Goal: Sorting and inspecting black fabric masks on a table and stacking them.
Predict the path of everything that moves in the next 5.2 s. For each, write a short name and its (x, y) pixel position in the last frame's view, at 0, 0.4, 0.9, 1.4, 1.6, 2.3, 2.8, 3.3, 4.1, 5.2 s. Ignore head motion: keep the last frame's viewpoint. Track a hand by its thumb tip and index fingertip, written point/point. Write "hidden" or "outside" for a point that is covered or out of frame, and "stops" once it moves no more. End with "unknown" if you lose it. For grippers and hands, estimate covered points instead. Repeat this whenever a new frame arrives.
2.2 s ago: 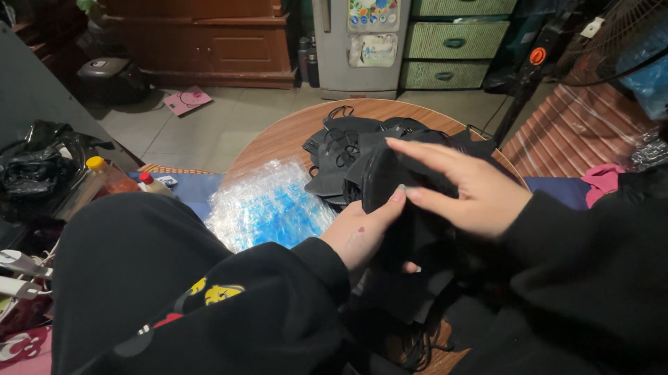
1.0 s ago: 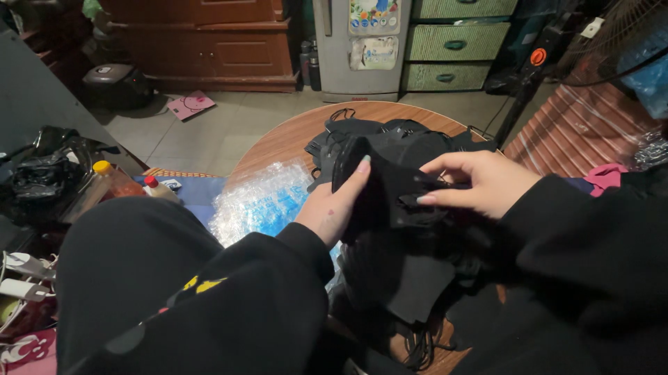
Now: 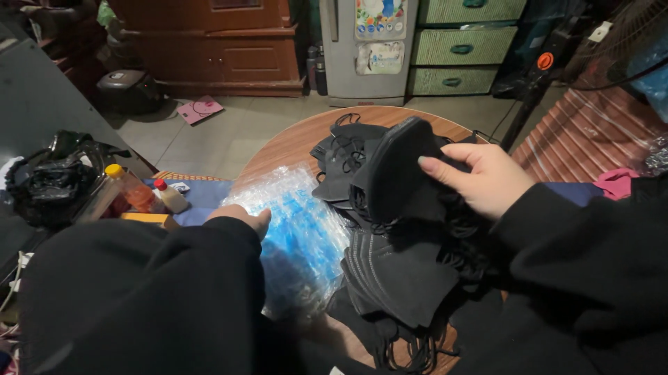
stack of black fabric masks: (405, 175) (404, 183) (402, 188) (392, 183) (377, 188) (402, 185) (381, 208) (384, 219) (410, 209) (398, 209)
clear plastic bag: (290, 231) (290, 231) (294, 233) (273, 191) (303, 197) (336, 167) (349, 160) (361, 168) (369, 162) (421, 199)
left hand: (273, 208)/(240, 223) (271, 196)/(232, 209) (274, 212)/(250, 215) (259, 176)/(239, 178) (312, 187)/(305, 177) (273, 158)/(299, 149) (348, 170)/(361, 180) (354, 178)/(367, 187) (408, 214)/(416, 181) (353, 167)/(348, 164)
right hand: (415, 165)/(418, 171) (420, 171)/(421, 176) (412, 173)/(416, 180) (402, 164)/(402, 179) (395, 171)/(393, 190) (413, 168)/(417, 177) (396, 203)/(382, 186) (389, 212)/(378, 196) (409, 170)/(419, 174) (410, 199)/(413, 173)

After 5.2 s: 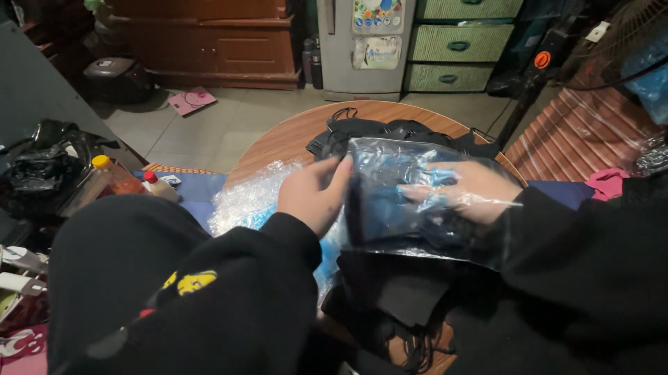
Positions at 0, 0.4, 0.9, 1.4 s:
stack of black fabric masks: (399, 208) (395, 223) (347, 159) (412, 179)
clear plastic bag: (423, 198) (421, 216) (337, 148) (418, 165)
left hand: (355, 165)/(348, 162) (401, 193)/(379, 208) (316, 150)/(335, 152) (355, 147)/(365, 170)
right hand: (412, 199)/(414, 171) (398, 226)/(399, 207) (460, 119)/(409, 151) (448, 136)/(438, 144)

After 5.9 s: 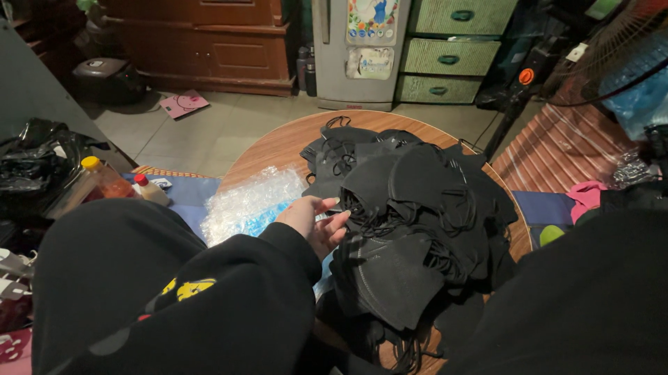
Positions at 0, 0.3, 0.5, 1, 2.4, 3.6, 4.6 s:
black fabric mask: (423, 179) (423, 179) (423, 179) (423, 179) (416, 173) (383, 204) (364, 194)
left hand: (320, 204)/(334, 204) (322, 207)/(338, 204) (323, 207)/(337, 202) (332, 204)/(344, 199) (336, 208)/(351, 211) (398, 190)/(393, 207) (348, 173)/(371, 186)

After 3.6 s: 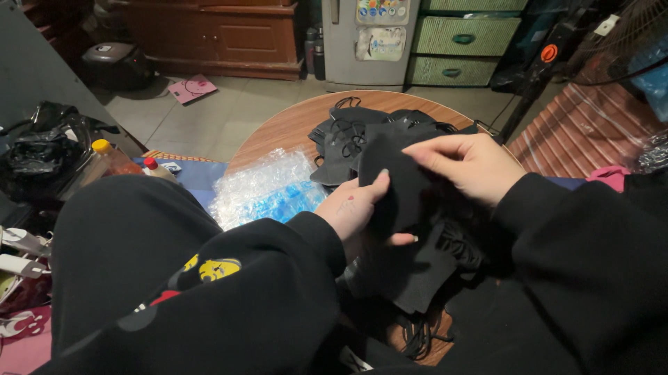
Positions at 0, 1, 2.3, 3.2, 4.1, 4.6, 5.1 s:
black fabric mask: (397, 182) (378, 173) (396, 180) (327, 144) (352, 136) (391, 169) (397, 169)
black fabric mask: hidden (475, 94) (401, 173) hidden hidden hidden hidden
black fabric mask: hidden hidden hidden (401, 161) (409, 142) (394, 162) (399, 167)
left hand: (413, 166)/(407, 186) (361, 150)/(384, 165) (407, 147)/(406, 177) (312, 131)/(319, 149) (358, 133)/(388, 158) (394, 141)/(412, 167) (398, 155)/(405, 174)
right hand: (411, 154)/(407, 148) (500, 89)/(503, 86) (406, 148)/(399, 132) (398, 172)/(430, 159) (430, 126)/(433, 108) (409, 143)/(401, 128) (409, 143)/(402, 112)

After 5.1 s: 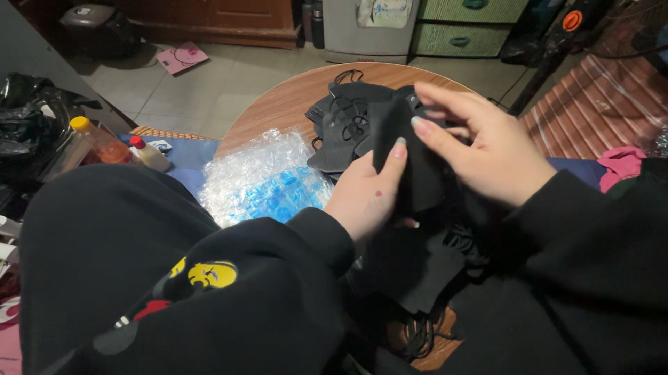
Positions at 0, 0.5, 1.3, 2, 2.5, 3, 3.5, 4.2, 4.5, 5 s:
black fabric mask: (405, 161) (410, 180) (321, 141) (369, 152) (404, 168) (409, 175) (403, 166) (370, 158) (329, 133) (338, 149)
black fabric mask: hidden hidden (406, 139) (475, 96) (408, 162) (411, 171) hidden hidden hidden hidden
left hand: (406, 145)/(412, 164) (417, 158)/(416, 198) (310, 124)/(317, 153) (360, 121)/(385, 147) (409, 138)/(432, 170) (411, 152)/(424, 180) (410, 168)/(413, 195) (357, 121)/(368, 171) (312, 104)/(325, 153) (322, 118)/(332, 165)
right hand: (421, 131)/(413, 93) (410, 135)/(383, 130) (403, 164)/(435, 118) (502, 67)/(495, 57) (413, 136)/(409, 115) (410, 142)/(403, 127) (400, 153)/(384, 109) (415, 167)/(410, 140) (417, 148)/(435, 123) (421, 155)/(461, 117)

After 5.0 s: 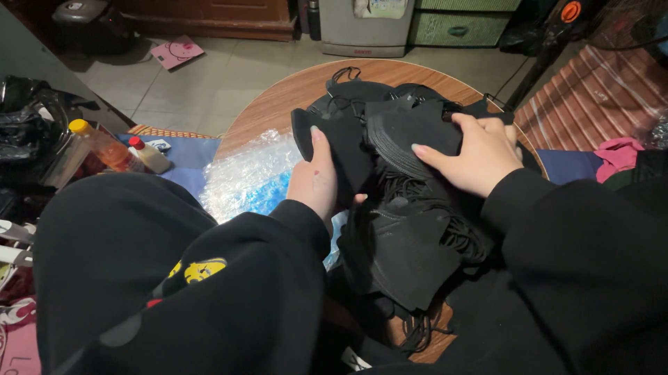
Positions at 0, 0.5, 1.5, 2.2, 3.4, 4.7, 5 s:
black fabric mask: (334, 151) (342, 147) (352, 155) (364, 145) (397, 175) (400, 183) (403, 173)
black fabric mask: (412, 138) (416, 140) (423, 149) (477, 77) (399, 168) (403, 182) (406, 171)
left hand: (318, 122)/(329, 166) (336, 119)/(339, 166) (336, 131)/(369, 163) (355, 114)/(382, 150) (410, 152)/(420, 176) (407, 178)/(398, 212) (405, 166)/(403, 196)
right hand: (416, 154)/(456, 116) (432, 154)/(456, 124) (414, 158)/(428, 115) (513, 57)/(513, 52) (405, 137)/(401, 124) (399, 158)/(372, 145) (408, 160)/(396, 112)

